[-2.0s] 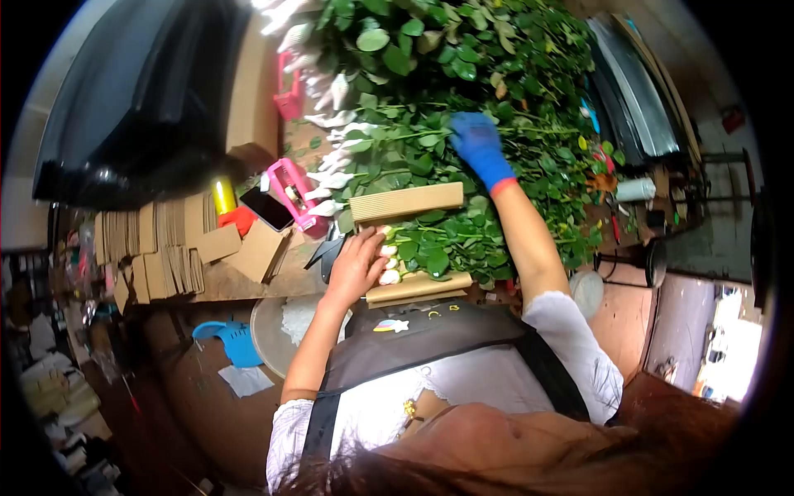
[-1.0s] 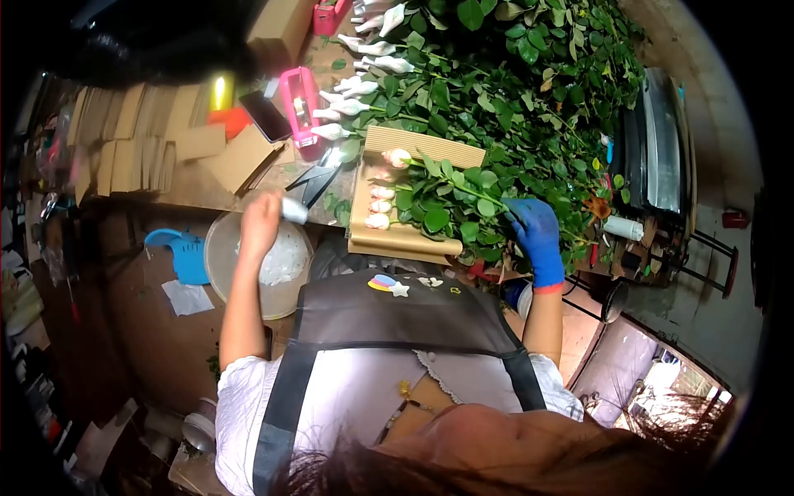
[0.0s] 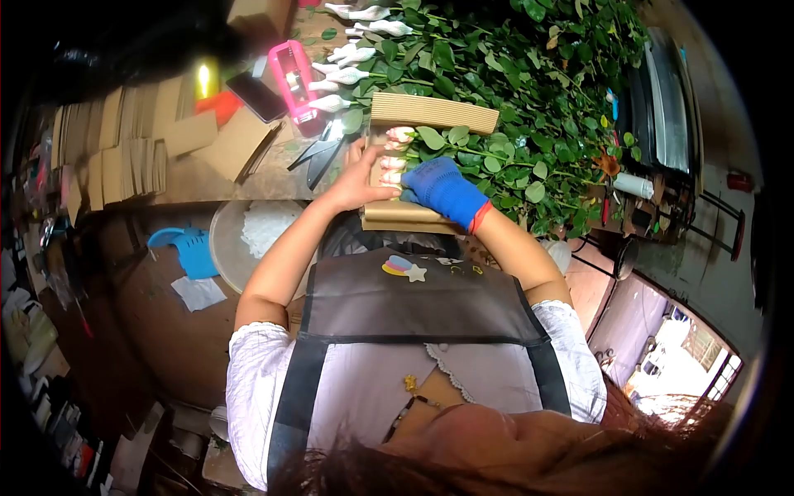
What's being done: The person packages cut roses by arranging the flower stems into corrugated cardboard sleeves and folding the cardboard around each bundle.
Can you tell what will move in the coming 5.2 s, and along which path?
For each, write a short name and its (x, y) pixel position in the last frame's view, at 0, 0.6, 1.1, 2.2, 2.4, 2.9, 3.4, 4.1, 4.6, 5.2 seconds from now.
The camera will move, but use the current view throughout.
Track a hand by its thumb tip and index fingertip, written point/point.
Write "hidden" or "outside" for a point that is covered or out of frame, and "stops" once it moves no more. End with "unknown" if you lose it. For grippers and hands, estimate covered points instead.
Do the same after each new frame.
corrugated cardboard sheet: hidden hidden hidden hidden hidden hidden hidden (417, 150) (420, 162) (437, 160)
long-stemmed pink rose: (468, 150) (468, 150) (468, 150) (450, 150) (446, 149) (444, 152) (457, 160) hidden hidden hidden
left hand: (395, 195)/(385, 148) (395, 192)/(385, 144) (391, 182)/(381, 149) (391, 161)/(378, 138) (394, 155)/(377, 145) (392, 153)/(380, 147) (387, 149)/(379, 142) (380, 152)/(377, 139) (414, 183)/(420, 141) (410, 175)/(420, 141)
right hand: (405, 196)/(414, 187) (404, 184)/(413, 179) (411, 166)/(419, 163) (405, 156)/(413, 153) (414, 166)/(418, 159) (406, 153)/(400, 138) (474, 221)/(469, 213) (441, 191)/(448, 174) (431, 186)/(439, 177) (245, 151)/(238, 147)

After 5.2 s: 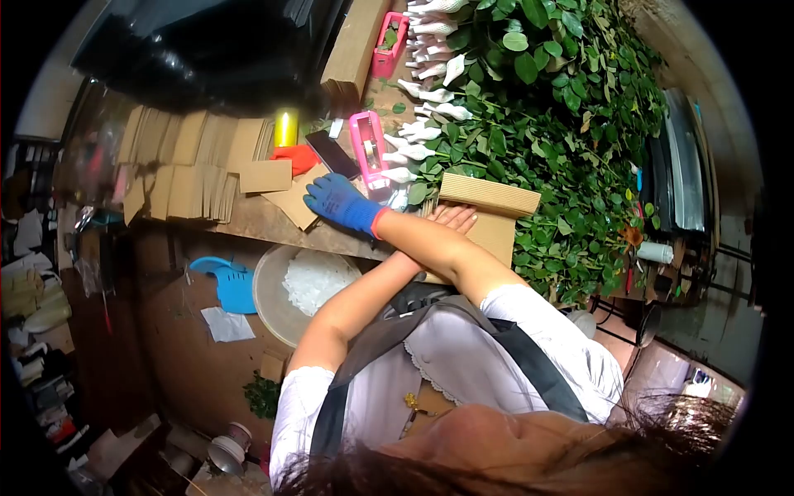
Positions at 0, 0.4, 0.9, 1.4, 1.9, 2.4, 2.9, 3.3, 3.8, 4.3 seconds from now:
small cardboard divider: (301, 202) (357, 205) (457, 237) (467, 225) stops
long-stemmed pink rose: hidden hidden hidden (541, 149) (559, 157) (535, 266) (523, 271) stops
bunch of leafy roses: hidden hidden hidden hidden hidden hidden (562, 159) (613, 151) (581, 177) (578, 177)
left hand: (464, 246)/(475, 217) (465, 245)/(475, 217) (439, 240)/(448, 221) (456, 252)/(458, 246) (454, 254)/(462, 241) (455, 270)/(459, 252) stops
right hand: (319, 204)/(313, 199) (377, 218)/(372, 202) (473, 240)/(480, 251) (534, 155)/(531, 142) (575, 173)/(575, 158) (565, 266)/(561, 253) (541, 160)/(535, 145) (583, 140)/(581, 117) (565, 182)/(567, 175) (543, 207)/(540, 194)

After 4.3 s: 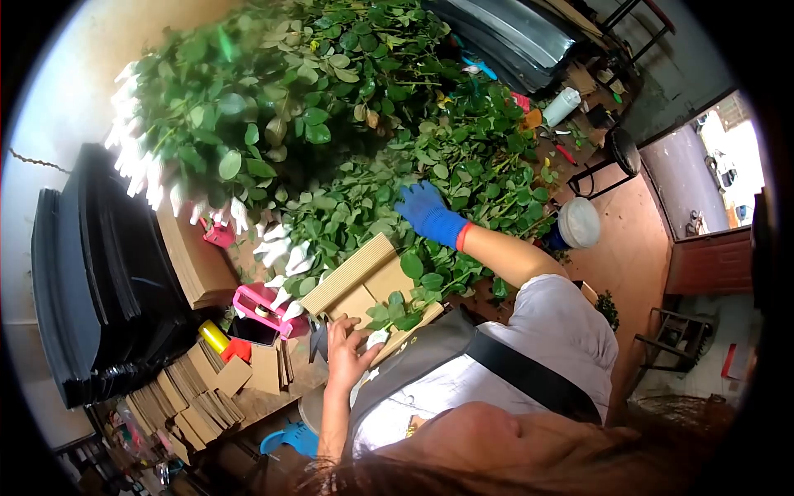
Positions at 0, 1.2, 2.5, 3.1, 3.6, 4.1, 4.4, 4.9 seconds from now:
long-stemmed pink rose: (438, 291) (435, 290) (435, 290) (429, 300) (423, 303) (430, 300) stops
long-stemmed pink rose: hidden (377, 196) (351, 191) (372, 248) (438, 275) (429, 284) stops
long-stemmed pink rose: hidden hidden hidden hidden hidden (361, 183) (352, 173) (433, 246)
left hand: (378, 347)/(368, 333) (378, 346)/(368, 333) (379, 348)/(368, 335) (379, 349)/(369, 331) (377, 346)/(364, 323) (372, 335)/(361, 326) (372, 335)/(366, 325) (371, 331)/(344, 306)
right hand: (412, 215)/(401, 207) (392, 197)/(378, 189) (365, 174)/(356, 167) (417, 206)/(386, 205) (485, 251)/(477, 249) (380, 180)/(363, 178) (385, 154)/(366, 149) (467, 224)/(454, 223)

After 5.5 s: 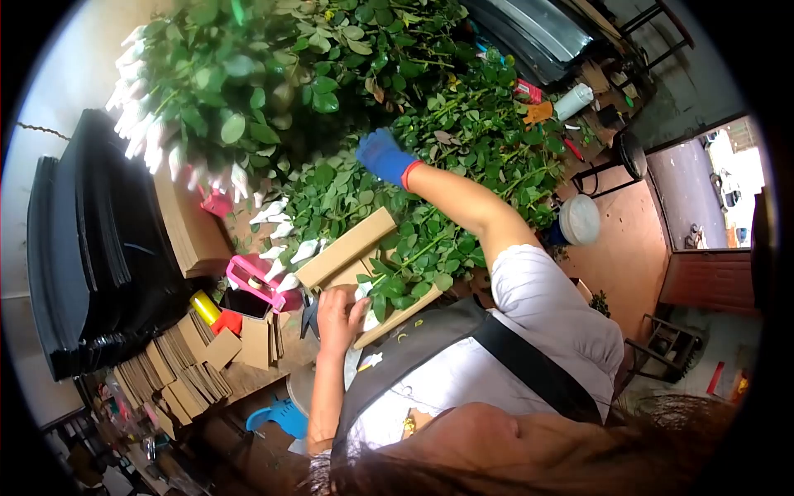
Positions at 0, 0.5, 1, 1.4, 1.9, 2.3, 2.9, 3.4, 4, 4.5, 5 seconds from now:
long-stemmed pink rose: (428, 246) (424, 243) (429, 251) hidden hidden hidden hidden hidden hidden (396, 264) (398, 258)
long-stemmed pink rose: (372, 161) (384, 194) (420, 229) (409, 234) hidden hidden hidden hidden hidden (390, 251) (392, 243)
long-stemmed pink rose: hidden hidden hidden (370, 173) (311, 48) hidden hidden hidden hidden hidden hidden
long-stemmed pink rose: hidden hidden hidden hidden hidden (291, 32) (406, 200) (402, 254) (402, 246) (388, 239) (390, 232)
handful of white mesh bud caps: hidden hidden hidden hidden hidden hidden hidden hidden (339, 280) (326, 303) (330, 298)
left hand: (367, 301)/(354, 293) (358, 297)/(352, 290) (361, 294)/(346, 275) (360, 292)/(344, 274) (352, 285)/(342, 276) (352, 286)/(343, 278) (350, 285)/(340, 275) (352, 291)/(338, 275) (335, 290)/(333, 303) (326, 306)/(317, 313) (334, 299)/(329, 302)
right hand: (369, 158)/(363, 153) (426, 171)/(412, 166) (445, 191)/(433, 179) (378, 174)/(375, 167) (310, 34)/(310, 24) (324, 29)/(319, 14) (480, 168)/(460, 154) (371, 289)/(360, 270) (367, 267)/(372, 257) stops

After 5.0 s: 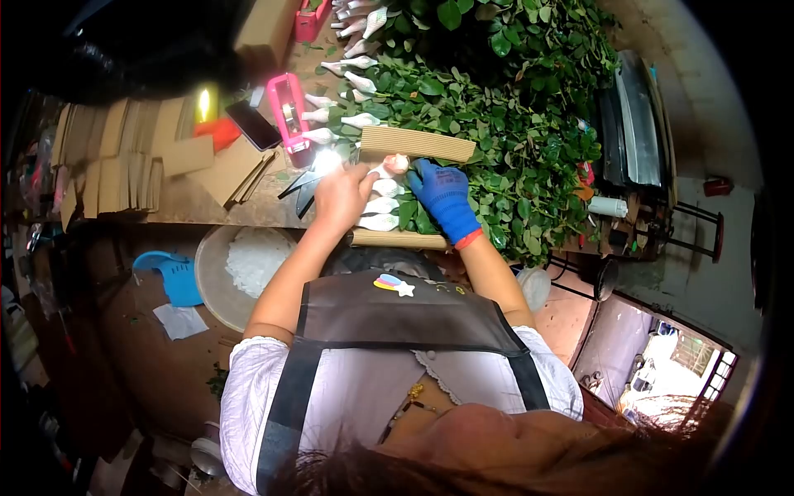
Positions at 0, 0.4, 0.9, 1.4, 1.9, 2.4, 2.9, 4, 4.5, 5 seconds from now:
handful of white mesh bud caps: (371, 175) (332, 188) (347, 183) (355, 207) (358, 213) (269, 246) hidden hidden hidden hidden
left hand: (375, 178)/(364, 178) (343, 188)/(332, 194) (346, 182)/(347, 189) (366, 205)/(356, 212) (373, 219)/(360, 224) (283, 245)/(277, 246) (381, 226)/(369, 173) (389, 206)/(382, 182) (383, 200)/(376, 189) (389, 186)/(379, 168)
right hand: (409, 176)/(418, 170) (409, 191)/(415, 170) (408, 189)/(415, 167) (401, 208)/(410, 203) (402, 228)/(406, 218) (407, 225)/(409, 224) (409, 226)/(408, 220) (402, 202)/(407, 198) (399, 181)/(409, 181) (397, 190)/(405, 182)

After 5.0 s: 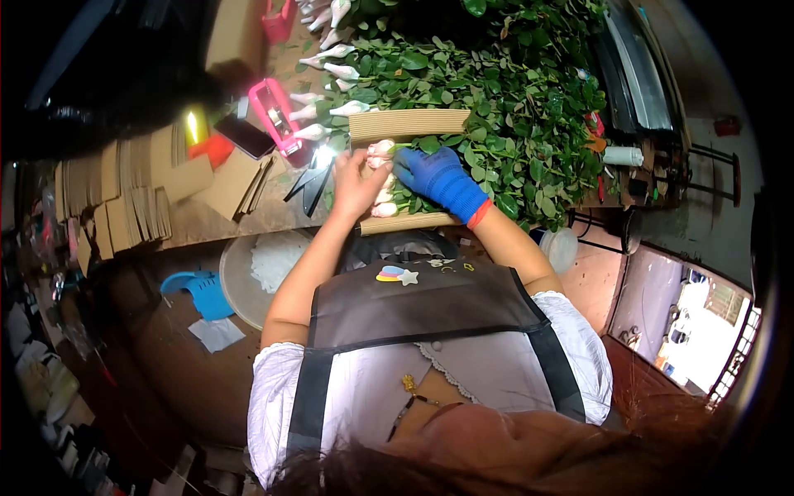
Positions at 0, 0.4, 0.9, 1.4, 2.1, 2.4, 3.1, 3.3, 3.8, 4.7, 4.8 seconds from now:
corrugated cardboard sleeve: (408, 129) (408, 129) (408, 129) (408, 129) (408, 129) (408, 129) (410, 181) (426, 179) (411, 174) (403, 178) (398, 172)
small cardboard divider: (230, 184) (230, 184) (230, 184) (233, 177) (349, 198) (397, 189) (396, 183) (398, 176) (394, 158) (382, 162) (380, 161)
left hand: (388, 170)/(375, 154) (385, 171)/(373, 162) (385, 170)/(369, 158) (238, 206)/(215, 176) (362, 224)/(323, 170) (349, 198)/(350, 187) (394, 212)/(390, 155) (391, 185)/(390, 153) (383, 185)/(393, 164) (380, 195)/(381, 186) (342, 198)/(337, 186)
right hand: (398, 173)/(405, 163) (396, 159)/(402, 147) (393, 155)/(392, 145) (422, 178)/(417, 155) (373, 206)/(370, 196) (415, 170)/(420, 181) (450, 237)/(451, 226) (438, 236)/(434, 199) (405, 168)/(414, 157) (410, 182)/(399, 167) (413, 187)/(397, 162)

